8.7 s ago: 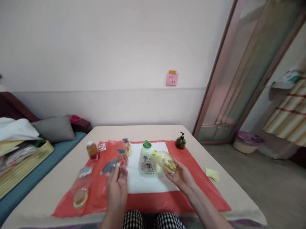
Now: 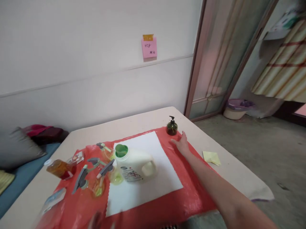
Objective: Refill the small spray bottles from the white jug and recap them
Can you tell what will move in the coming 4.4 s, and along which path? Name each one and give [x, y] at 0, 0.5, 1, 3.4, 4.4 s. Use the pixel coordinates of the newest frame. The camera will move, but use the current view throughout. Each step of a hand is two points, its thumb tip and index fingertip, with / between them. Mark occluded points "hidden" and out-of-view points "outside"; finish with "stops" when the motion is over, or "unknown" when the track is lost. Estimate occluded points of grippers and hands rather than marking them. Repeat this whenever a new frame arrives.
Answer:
dark green round bottle: [172, 128] [173, 125] [180, 166] outside outside
black pump head with tube: [172, 119] [175, 117] [188, 145] hidden outside
right hand: [172, 138]/[182, 132] [168, 128]/[177, 122] [176, 171]/[184, 147] outside outside

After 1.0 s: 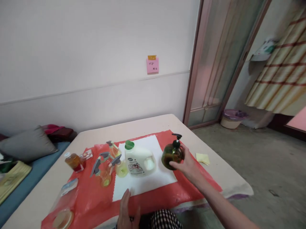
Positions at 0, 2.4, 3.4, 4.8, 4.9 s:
dark green round bottle: [173, 156] outside [146, 217] [133, 136] [132, 136]
black pump head with tube: [177, 139] [113, 214] [113, 200] [96, 206] [94, 207]
left hand: [137, 204]/[132, 190] [132, 201]/[136, 200] [126, 194]/[124, 186] [106, 200]/[105, 200] [105, 200]/[104, 201]
right hand: [170, 160]/[177, 144] [171, 226]/[148, 209] outside/[156, 194] [132, 137]/[134, 124] [131, 137]/[132, 123]

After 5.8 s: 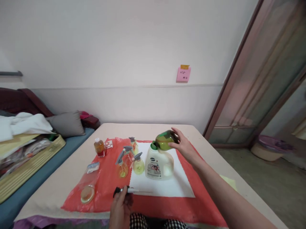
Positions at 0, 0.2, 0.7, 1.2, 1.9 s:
dark green round bottle: [166, 141] [173, 153] [178, 180] [167, 200] outside
black pump head with tube: [121, 191] [123, 189] [125, 176] [142, 186] [141, 204]
left hand: [128, 187]/[125, 188] [129, 185]/[127, 186] [132, 170]/[129, 170] [150, 187]/[149, 179] [150, 205]/[152, 200]
right hand: [169, 142]/[171, 129] [181, 149]/[177, 150] [191, 181]/[184, 170] [181, 197]/[169, 190] outside/[169, 212]

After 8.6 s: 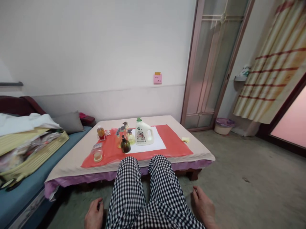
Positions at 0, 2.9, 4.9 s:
left hand: [101, 202]/[102, 200] [158, 169]/[156, 167] [143, 135]/[137, 128]
right hand: [193, 190]/[192, 189] [134, 176]/[136, 174] [151, 130]/[152, 129]

